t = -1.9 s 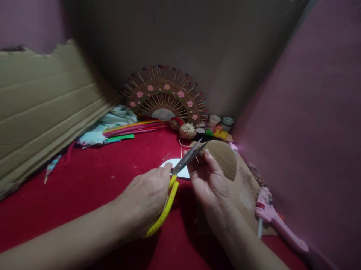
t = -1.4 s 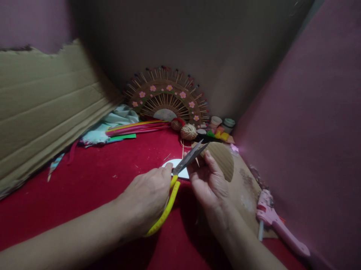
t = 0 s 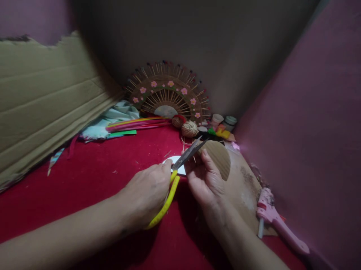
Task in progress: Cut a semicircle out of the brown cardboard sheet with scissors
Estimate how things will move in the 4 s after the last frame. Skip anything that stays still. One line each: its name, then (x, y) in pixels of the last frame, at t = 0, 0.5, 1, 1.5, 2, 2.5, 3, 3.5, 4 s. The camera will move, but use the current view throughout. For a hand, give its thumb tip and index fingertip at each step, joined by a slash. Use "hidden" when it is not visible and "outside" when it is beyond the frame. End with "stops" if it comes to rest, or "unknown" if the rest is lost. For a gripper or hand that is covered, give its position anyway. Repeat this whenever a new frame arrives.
left hand: (169, 187)/(174, 172) (167, 185)/(171, 178) (166, 184)/(168, 175) (162, 181)/(164, 177) (171, 179)/(172, 171) (167, 186)/(171, 168) (167, 181)/(168, 174) (171, 176)/(172, 168) (165, 185)/(169, 173)

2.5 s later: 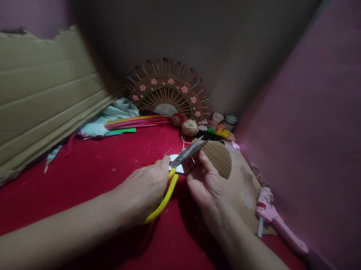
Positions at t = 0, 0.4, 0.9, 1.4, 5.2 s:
left hand: (167, 185)/(171, 166) (166, 180)/(168, 173) (171, 175)/(171, 166) (164, 183)/(168, 171) (167, 177)/(169, 170)
right hand: (198, 151)/(202, 148) (198, 152)/(201, 149) (200, 152)/(203, 149) (199, 153)/(201, 151) (193, 163)/(196, 158)

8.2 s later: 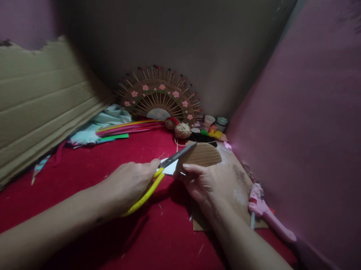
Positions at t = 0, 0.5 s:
yellow-handled scissors: (160, 170) (154, 155)
left hand: (154, 178)/(156, 174) (162, 163)/(158, 164)

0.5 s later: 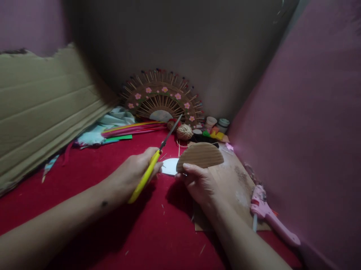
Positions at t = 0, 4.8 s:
yellow-handled scissors: (157, 155) (157, 166)
brown cardboard semicircle: (200, 157) (186, 174)
left hand: (164, 163)/(160, 165) (156, 174)/(160, 166)

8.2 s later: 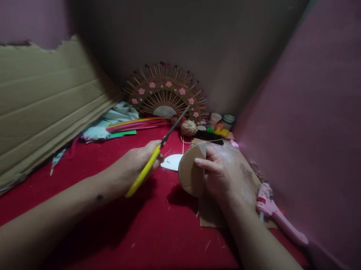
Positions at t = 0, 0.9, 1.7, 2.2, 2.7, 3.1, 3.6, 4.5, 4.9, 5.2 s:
yellow-handled scissors: hidden (165, 156) (166, 166) (165, 164) (164, 162) (165, 166) (164, 167) (161, 155) (160, 148) (164, 152)
brown cardboard semicircle: (192, 170) (187, 173) (195, 164) (195, 164) (196, 163) (194, 164) (194, 166) (196, 176) (182, 164) (184, 168)
right hand: (198, 161)/(196, 151) (187, 167)/(185, 159) (198, 157)/(198, 145) (198, 157)/(199, 144) (198, 156)/(199, 147) (197, 159)/(197, 145) (196, 158)/(195, 148) (181, 168)/(172, 172) (188, 170)/(186, 157) (195, 157)/(189, 148)

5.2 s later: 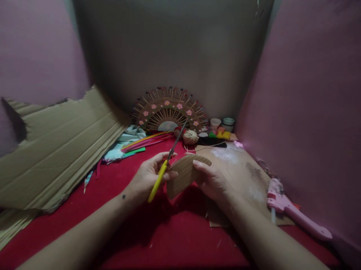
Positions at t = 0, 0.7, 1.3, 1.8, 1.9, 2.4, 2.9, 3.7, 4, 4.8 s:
yellow-handled scissors: (166, 161) (163, 161) (164, 163) (165, 162) (163, 161) (160, 159) (160, 159) (162, 159) (160, 157) (160, 156)
brown cardboard semicircle: (186, 173) (184, 175) (187, 175) (185, 180) (185, 181) (185, 180) (188, 172) (186, 168) (185, 166) (180, 176)
left hand: (180, 174)/(176, 157) (177, 172)/(173, 154) (178, 174)/(175, 155) (179, 174)/(176, 159) (179, 170)/(175, 159) (175, 166)/(174, 156) (174, 164)/(175, 158) (176, 169)/(173, 159) (176, 167)/(172, 158) (175, 166)/(168, 155)
right hand: (193, 162)/(188, 155) (181, 176)/(176, 166) (177, 182)/(173, 171) (179, 180)/(175, 169) (182, 179)/(176, 170) (183, 176)/(177, 170) (186, 166)/(182, 165) (189, 163)/(184, 169) (185, 169)/(181, 170) (192, 161)/(189, 154)

